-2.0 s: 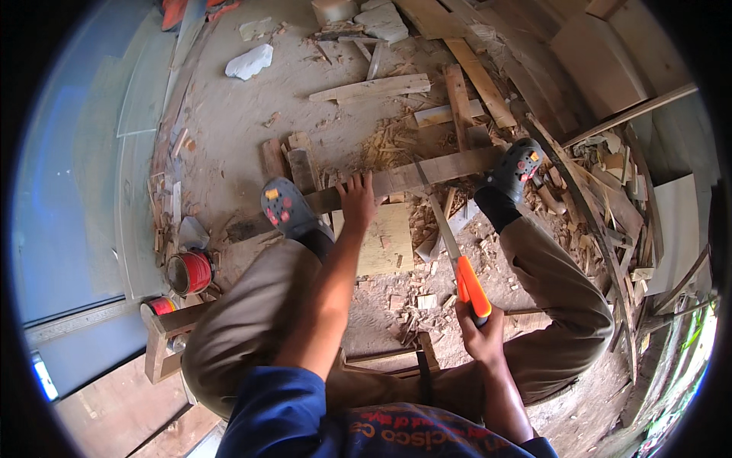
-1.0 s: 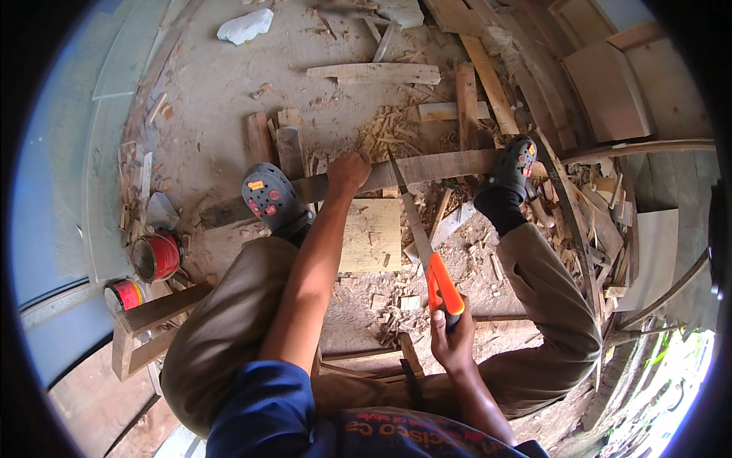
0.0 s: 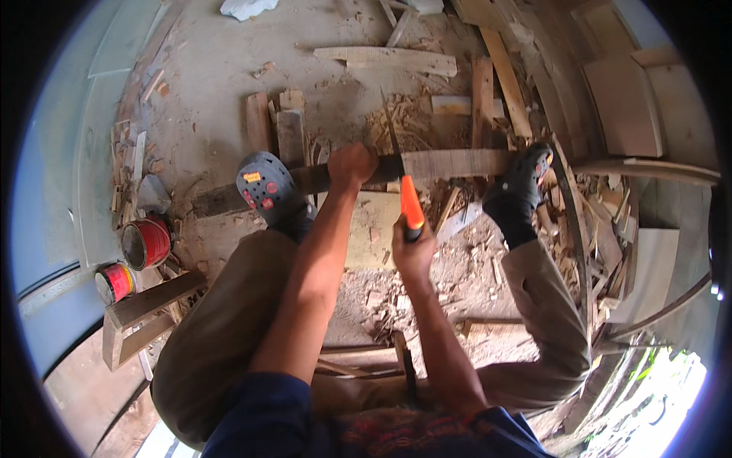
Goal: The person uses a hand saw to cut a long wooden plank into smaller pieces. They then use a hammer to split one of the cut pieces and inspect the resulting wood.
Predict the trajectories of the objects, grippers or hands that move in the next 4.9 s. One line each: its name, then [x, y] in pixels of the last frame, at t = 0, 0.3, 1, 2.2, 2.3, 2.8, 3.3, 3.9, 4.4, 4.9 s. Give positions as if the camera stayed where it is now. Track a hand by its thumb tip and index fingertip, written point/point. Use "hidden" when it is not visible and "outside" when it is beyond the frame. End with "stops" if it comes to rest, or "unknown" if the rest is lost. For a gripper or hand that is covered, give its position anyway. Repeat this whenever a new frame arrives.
hand saw with orange handle: [406, 183] [420, 232] [425, 260] [434, 260] [461, 302] [456, 274] [449, 276] [436, 280] [439, 279] [473, 293]
left hand: [367, 146]/[357, 155] [369, 148]/[360, 159] [368, 147]/[358, 160] [368, 146]/[358, 158] [367, 146]/[357, 160] [386, 186]/[358, 151] [381, 191]/[364, 158] [372, 184]/[365, 159] [365, 176]/[364, 160] [370, 179]/[366, 151]
right hand: [399, 236]/[407, 233] [412, 271]/[419, 270] [415, 302]/[421, 295] [437, 326]/[439, 327] [466, 363]/[466, 361] [452, 332]/[450, 330] [439, 331]/[442, 323] [428, 327]/[431, 326] [427, 325]/[430, 322] [458, 343]/[455, 343]

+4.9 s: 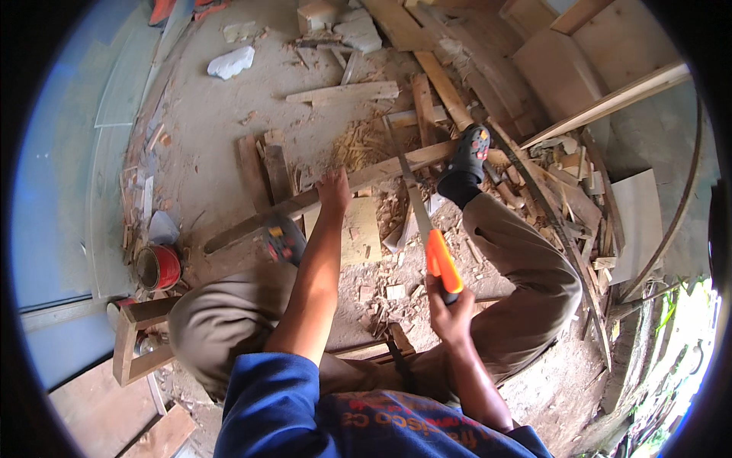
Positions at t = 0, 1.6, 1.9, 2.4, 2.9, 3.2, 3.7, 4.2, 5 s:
hand saw with orange handle: [428, 229] [475, 243] stops
long weathered wooden plank: [357, 180] [339, 186] [317, 168] [276, 136] [285, 134] [284, 137] [285, 138] stops
claw hammer with wooden handle: [408, 220] [415, 202] [410, 197] [403, 218] [410, 187] [441, 184] [390, 202] [441, 188] [431, 200]
left hand: [347, 190]/[341, 169] [271, 202]/[288, 187] [229, 172]/[252, 150] [162, 94]/[173, 91] [170, 102]/[176, 92] [167, 110]/[174, 96] [165, 111]/[173, 92] [110, 129]/[146, 95] [104, 138]/[157, 82]
right hand: [431, 280]/[430, 284] [391, 221]/[409, 220] [388, 216]/[409, 214] [389, 224]/[385, 229] [389, 216]/[392, 215] [402, 212]/[402, 215] [381, 221]/[381, 223] [415, 211]/[408, 219] [405, 228]/[402, 233]

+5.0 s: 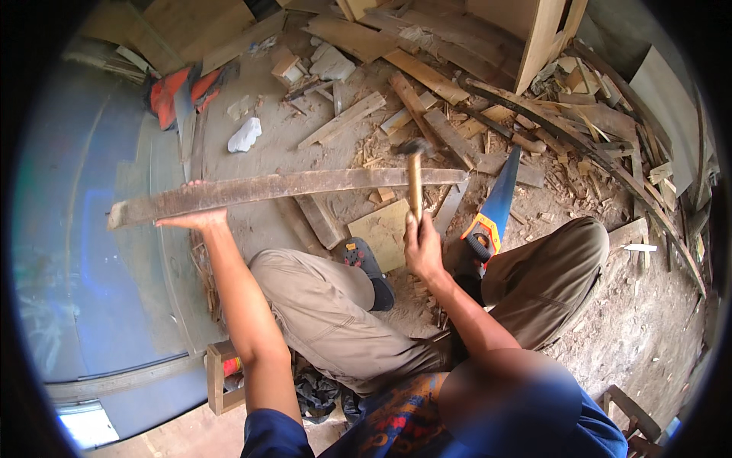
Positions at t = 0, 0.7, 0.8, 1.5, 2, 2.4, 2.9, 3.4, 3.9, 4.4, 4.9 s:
long weathered wooden plank: [295, 184] [294, 193] [295, 190] [296, 194] [287, 172] [298, 182] [297, 182] [295, 193] [325, 202] [324, 203] [314, 214]
claw hammer with wooden handle: [415, 183] [466, 161] [409, 204] [402, 211] [428, 189] [423, 191] [481, 205] [472, 218] stops
left hand: [160, 228]/[181, 183] [185, 190]/[187, 193] [186, 186]/[188, 192] [187, 191]/[190, 198] [160, 203]/[184, 186] [176, 209]/[201, 211] [171, 221]/[192, 212] [157, 240]/[168, 207] [161, 262]/[178, 225] [158, 255]/[179, 222] [157, 265]/[168, 257]
right hand: [412, 217]/[414, 222] [442, 200]/[440, 206] [420, 228]/[424, 229] [411, 237]/[419, 237] [428, 217]/[433, 223] [427, 217]/[433, 221] [470, 215]/[474, 220] [438, 172]/[415, 180] [460, 170]/[444, 162] [483, 162]/[457, 149] [474, 155]/[445, 144]

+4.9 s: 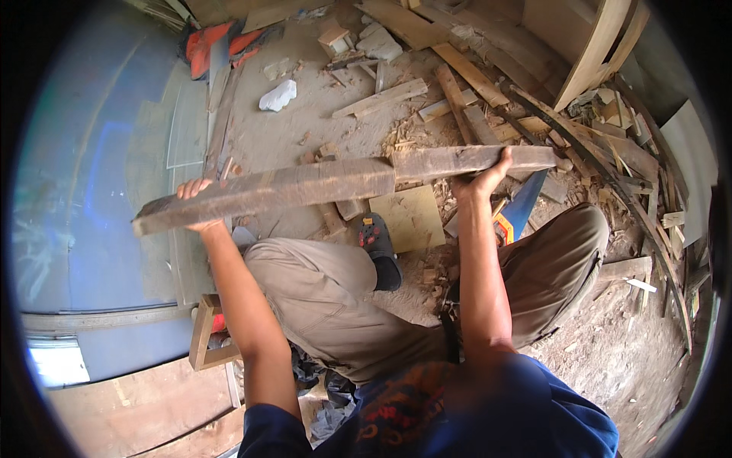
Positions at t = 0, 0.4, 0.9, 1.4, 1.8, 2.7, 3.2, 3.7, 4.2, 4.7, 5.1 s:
long weathered wooden plank: [341, 180] [275, 208] [240, 213] [237, 207] [256, 213] [293, 191] stops
short sawn length of wood: hidden [458, 171] [455, 162] [453, 159] [418, 175] [419, 207] [400, 181] [393, 154] [377, 144] [333, 125] [385, 152]
left hand: [166, 204]/[179, 196] [172, 209]/[177, 223] [168, 204]/[183, 197] [163, 239]/[183, 215] [195, 247]/[211, 238] [388, 236]/[408, 174] [422, 201]/[411, 163] [400, 104]/[383, 87] [367, 85]/[347, 64] [329, 68]/[316, 60] [408, 135]/[397, 120]
right hand: [509, 153]/[483, 138] [487, 151]/[460, 144] [480, 140]/[455, 141] [479, 149]/[453, 145] [442, 162]/[417, 160] [421, 168]/[396, 177] [406, 182]/[392, 199] [404, 144]/[402, 126] [413, 116]/[423, 106] [483, 139]/[483, 145] [463, 217]/[471, 222]

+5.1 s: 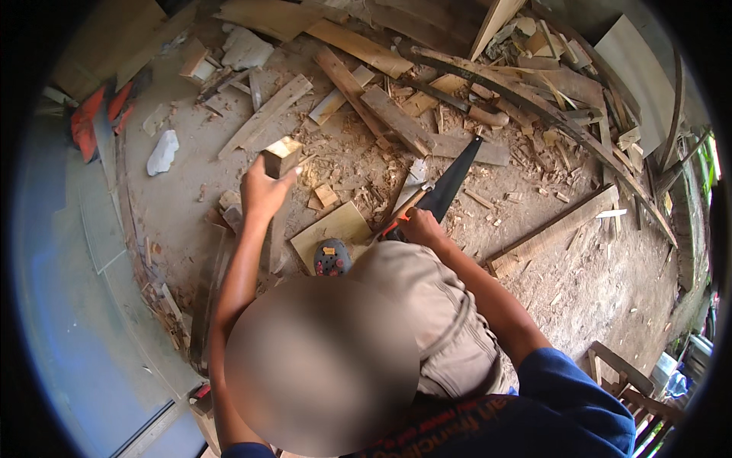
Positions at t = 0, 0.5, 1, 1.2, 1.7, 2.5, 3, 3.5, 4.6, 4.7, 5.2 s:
short sawn length of wood: [277, 200] [307, 210] [307, 202] [302, 199] [298, 195] [312, 201] [324, 193] stops
machete with wooden handle: [453, 102] [453, 102] [453, 102] [453, 102] [453, 102] [453, 102] [453, 102] [449, 107] [382, 164] [385, 170] [388, 170]
short flat dark wooden board: [397, 120] [397, 120] [397, 120] [397, 120] [393, 118] [359, 160] stops
left hand: [296, 168]/[276, 152] [355, 175]/[339, 158] [353, 173]/[338, 163] [343, 173]/[328, 160] [335, 175]/[323, 160] [329, 196]/[316, 172] stops
right hand: [397, 220]/[408, 220] [402, 217]/[410, 214] [457, 117]/[470, 99] [469, 119]/[479, 101] [411, 136]/[429, 110] [416, 164]/[419, 153] [447, 127]/[458, 109] [464, 127]/[469, 109] [399, 202]/[405, 195] stops

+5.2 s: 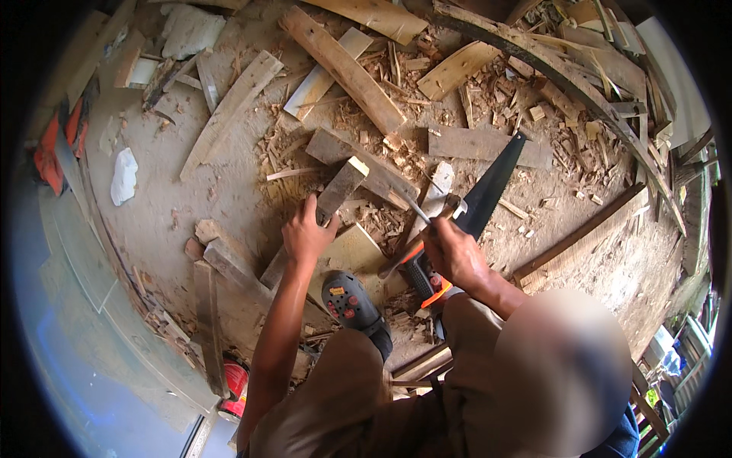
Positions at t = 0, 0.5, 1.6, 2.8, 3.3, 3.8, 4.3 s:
short sawn length of wood: [319, 218] [317, 217] [316, 217] [315, 219] [315, 220] [310, 227] [302, 231]
machete with wooden handle: [412, 204] [409, 193] [411, 191] [398, 200] [402, 198] [437, 108] [429, 112]
left hand: [333, 214]/[313, 194] [332, 214]/[312, 195] [331, 216]/[310, 197] [330, 217]/[307, 199] [331, 218]/[308, 198] [334, 214]/[312, 195] [304, 284]/[273, 277]
right hand: [427, 241]/[433, 227] [427, 238]/[435, 229] [423, 238]/[433, 228] [407, 230]/[417, 221] [414, 229]/[423, 220] [459, 147]/[466, 126] [363, 192]/[335, 161]

